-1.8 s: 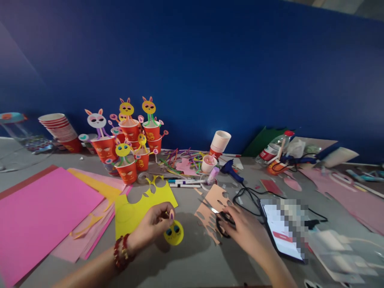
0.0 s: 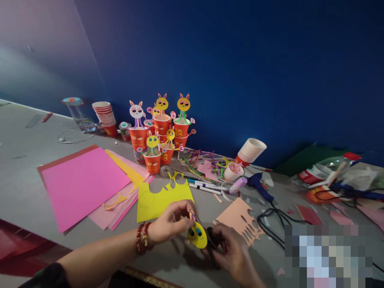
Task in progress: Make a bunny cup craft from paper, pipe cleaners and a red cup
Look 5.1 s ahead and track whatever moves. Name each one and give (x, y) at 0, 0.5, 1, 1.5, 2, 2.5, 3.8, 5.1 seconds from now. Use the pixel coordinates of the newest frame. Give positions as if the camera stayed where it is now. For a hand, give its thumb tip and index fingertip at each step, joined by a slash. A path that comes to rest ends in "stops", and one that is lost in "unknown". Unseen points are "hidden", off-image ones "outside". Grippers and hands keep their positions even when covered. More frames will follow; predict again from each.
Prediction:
black-handled scissors: (208, 238) (209, 238) (209, 238) (209, 238) (209, 238) (218, 227) (226, 227) hidden
yellow paper bunny face: (197, 235) (199, 235) (199, 236) (200, 236) (200, 235) (195, 233) (194, 233) (204, 222)
right hand: (207, 245)/(214, 246) (211, 246)/(214, 246) (209, 246)/(215, 247) (213, 247)/(217, 248) (213, 248)/(217, 247) (215, 231)/(220, 237) (231, 233)/(236, 236) (211, 216)/(214, 224)

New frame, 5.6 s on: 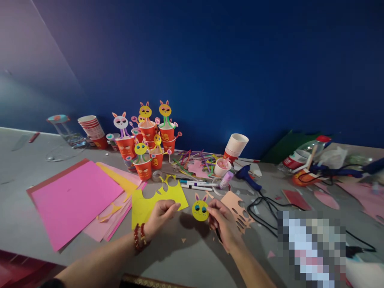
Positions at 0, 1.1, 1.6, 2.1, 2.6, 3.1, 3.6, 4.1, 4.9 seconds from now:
black-handled scissors: (217, 232) (216, 223) (223, 239) (234, 224) (217, 222) (219, 225) (216, 222) (216, 224) (214, 217)
yellow paper bunny face: (200, 210) (213, 197) (201, 216) (193, 214) (177, 198) (183, 188) (177, 185) (177, 191) (177, 190)
left hand: (180, 202)/(168, 215) (188, 226)/(195, 215) (169, 234)/(178, 217) (187, 212)/(184, 214) (172, 194)/(170, 197) (178, 184)/(175, 188) (171, 181)/(171, 185) (172, 192)/(170, 197) (168, 198)/(176, 195)
right hand: (207, 205)/(211, 212) (220, 195)/(221, 202) (207, 207)/(212, 215) (201, 206)/(203, 214) (211, 199)/(211, 208) (209, 199)/(210, 209) stops

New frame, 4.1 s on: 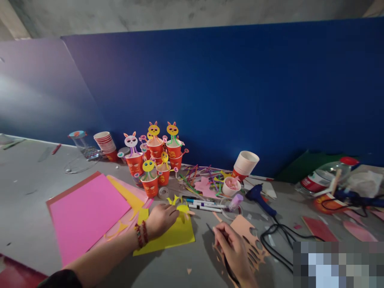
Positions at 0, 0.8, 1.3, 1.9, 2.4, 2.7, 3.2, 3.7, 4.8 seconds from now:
black-handled scissors: (225, 258) (223, 249) (228, 264) (215, 235) (216, 236) (215, 236) (234, 268) hidden (223, 248)
red paper cup: (247, 161) (247, 161) (247, 161) (249, 161) (255, 156) (263, 144) (224, 223) (199, 237) (181, 240)
left hand: (178, 213)/(176, 219) (173, 223)/(181, 220) (217, 201)/(224, 196) (252, 164)/(253, 160) (260, 156)/(260, 153) (256, 140)/(261, 142) (214, 204)/(215, 205) (198, 243)/(207, 233) (177, 217)/(200, 230)
right hand: (214, 228)/(216, 238) (215, 228)/(217, 237) (216, 227)/(217, 236) (212, 230)/(215, 237) (212, 231)/(216, 239) (212, 228)/(216, 238) (235, 241)/(216, 223) (200, 264)/(206, 230) (222, 252)/(220, 250)

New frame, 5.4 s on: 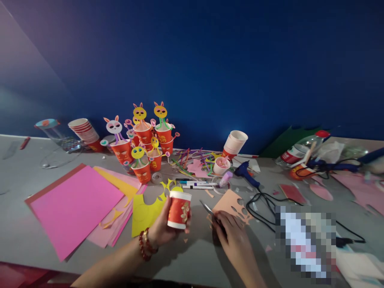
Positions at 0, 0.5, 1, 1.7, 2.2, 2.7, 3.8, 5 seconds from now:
black-handled scissors: (215, 218) (218, 226) (223, 221) (209, 228) (197, 234) (185, 228) (189, 224) (188, 228)
red paper cup: (179, 210) (178, 204) (192, 227) (191, 245) (166, 197) (167, 195) (167, 196) (172, 199)
left hand: (172, 194)/(189, 203) (173, 199)/(186, 199) (189, 229)/(200, 219) (181, 275)/(199, 228) (158, 191)/(176, 188) (162, 189)/(175, 188) (167, 191)/(174, 194) (172, 195)/(182, 198)

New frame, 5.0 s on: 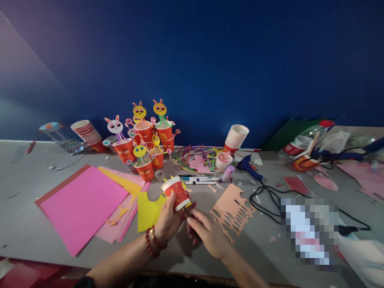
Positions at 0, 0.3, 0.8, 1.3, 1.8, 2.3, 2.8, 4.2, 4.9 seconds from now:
black-handled scissors: (193, 221) (194, 229) (192, 230) (194, 218) (197, 227) (197, 228) (193, 216) (197, 216) (202, 223)
red paper cup: (176, 194) (177, 194) (176, 194) (175, 192) (171, 187) (173, 190) (174, 191) (182, 196) (181, 194)
left hand: (176, 190)/(185, 193) (176, 190)/(186, 192) (174, 190)/(187, 193) (172, 190)/(179, 186) (169, 185)/(177, 185) (173, 187)/(181, 187) (175, 187)/(182, 189) (178, 193)/(190, 195) (177, 191)/(191, 190)
right hand: (186, 218)/(187, 227) (186, 219)/(185, 226) (189, 217)/(181, 222) (194, 222)/(188, 223) (197, 229)/(193, 224) (196, 221)/(192, 223) (195, 220)/(193, 223) (201, 218)/(201, 218) (204, 221)/(201, 226)

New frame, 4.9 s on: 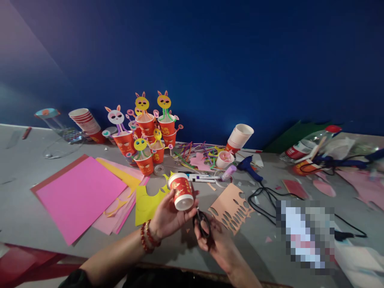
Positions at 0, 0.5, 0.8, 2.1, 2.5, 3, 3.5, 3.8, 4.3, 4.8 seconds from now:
black-handled scissors: (201, 222) (200, 232) (201, 230) (206, 230) (210, 231) (215, 230) (222, 233) (222, 229) (222, 230) (219, 232)
red paper cup: (181, 191) (177, 188) (177, 188) (180, 191) (182, 192) (183, 195) (185, 199) (186, 200) (185, 198) (179, 189)
left hand: (177, 188)/(191, 187) (172, 183)/(186, 187) (172, 184)/(185, 188) (173, 184)/(187, 193) (175, 185)/(187, 195) (177, 185)/(189, 199) (181, 188)/(192, 203) (182, 189)/(192, 205) (183, 189)/(192, 203) (176, 187)/(187, 187)
right hand: (204, 220)/(200, 224) (203, 237)/(201, 241) (204, 233)/(200, 241) (199, 234)/(212, 236) (201, 236)/(214, 235) (208, 237)/(220, 233) (217, 243)/(234, 237) (226, 235)/(230, 230) (224, 240)/(231, 235) (212, 237)/(222, 238)

